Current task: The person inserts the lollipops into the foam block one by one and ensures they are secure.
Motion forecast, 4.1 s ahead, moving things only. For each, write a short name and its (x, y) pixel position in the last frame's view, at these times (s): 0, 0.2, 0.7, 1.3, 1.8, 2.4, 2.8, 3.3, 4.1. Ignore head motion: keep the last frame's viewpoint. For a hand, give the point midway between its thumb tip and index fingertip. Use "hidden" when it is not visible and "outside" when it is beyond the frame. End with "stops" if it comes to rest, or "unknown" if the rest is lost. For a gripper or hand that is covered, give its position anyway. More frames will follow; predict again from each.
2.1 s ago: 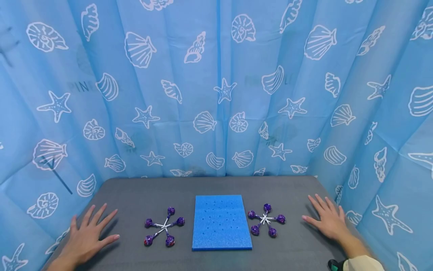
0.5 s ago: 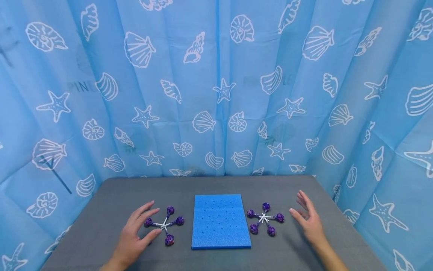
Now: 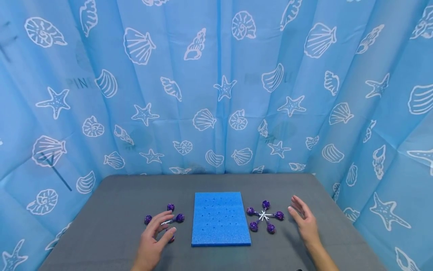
left hand: (179, 220) (186, 224) (194, 228) (200, 228) (201, 229) (201, 230) stops
right hand: (296, 201) (294, 201) (289, 205) (284, 210) (283, 213) (284, 214) (284, 214) (285, 214) (288, 212)

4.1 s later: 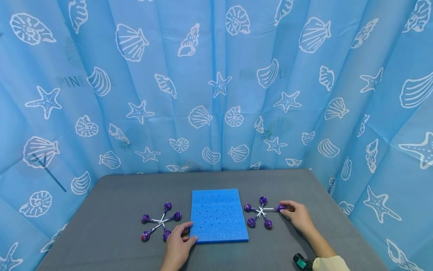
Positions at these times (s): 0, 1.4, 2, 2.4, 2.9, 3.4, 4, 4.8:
purple lollipop with white stick: (280, 208) (273, 182) (261, 175) (253, 174) (243, 176) (235, 181) (234, 184) (228, 187)
right hand: (285, 208) (279, 180) (267, 171) (257, 170) (247, 173) (240, 180) (237, 182) (231, 185)

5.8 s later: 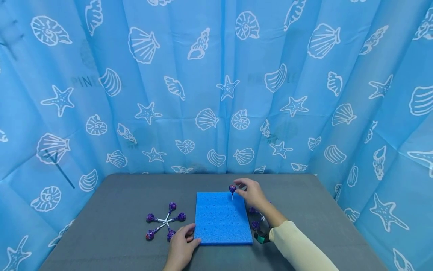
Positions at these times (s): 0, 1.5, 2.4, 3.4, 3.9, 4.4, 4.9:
purple lollipop with white stick: (268, 204) (268, 204) (267, 204) (267, 202) (268, 199) (268, 195) (269, 188)
right hand: (239, 187) (271, 196) (271, 202) (271, 199) (271, 197) (272, 194) (272, 187)

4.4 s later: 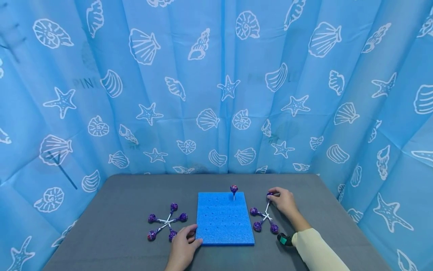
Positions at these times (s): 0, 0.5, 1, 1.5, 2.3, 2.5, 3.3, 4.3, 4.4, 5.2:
purple lollipop with white stick: (270, 196) (270, 189) (266, 181) (261, 173) (249, 175) (246, 179) (236, 193) (232, 198) stops
right hand: (273, 194) (274, 187) (270, 178) (265, 171) (252, 174) (250, 178) (239, 192) (234, 198) stops

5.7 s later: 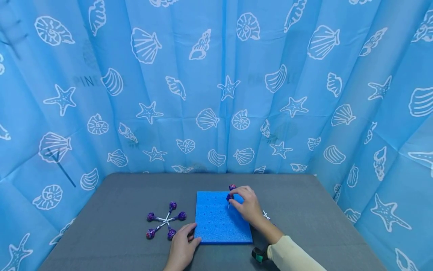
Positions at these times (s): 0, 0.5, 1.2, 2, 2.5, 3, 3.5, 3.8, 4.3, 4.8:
purple lollipop with white stick: (272, 225) (272, 225) (272, 225) (272, 225) (272, 225) (272, 225) (272, 225) (273, 224) (274, 222) (275, 213)
right hand: (234, 197) (241, 196) (259, 200) (273, 211) (276, 221) (276, 223) (276, 224) (277, 223) (279, 220) (279, 211)

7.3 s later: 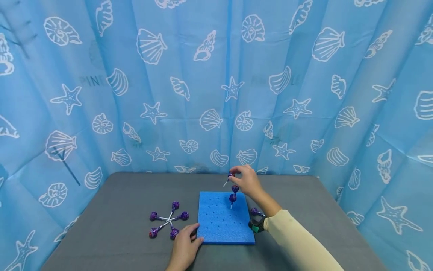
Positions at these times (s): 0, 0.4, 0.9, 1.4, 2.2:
purple lollipop with white stick: (230, 175) (227, 182) (227, 186) stops
right hand: (233, 175) (230, 182) (229, 186) (229, 187) (231, 182)

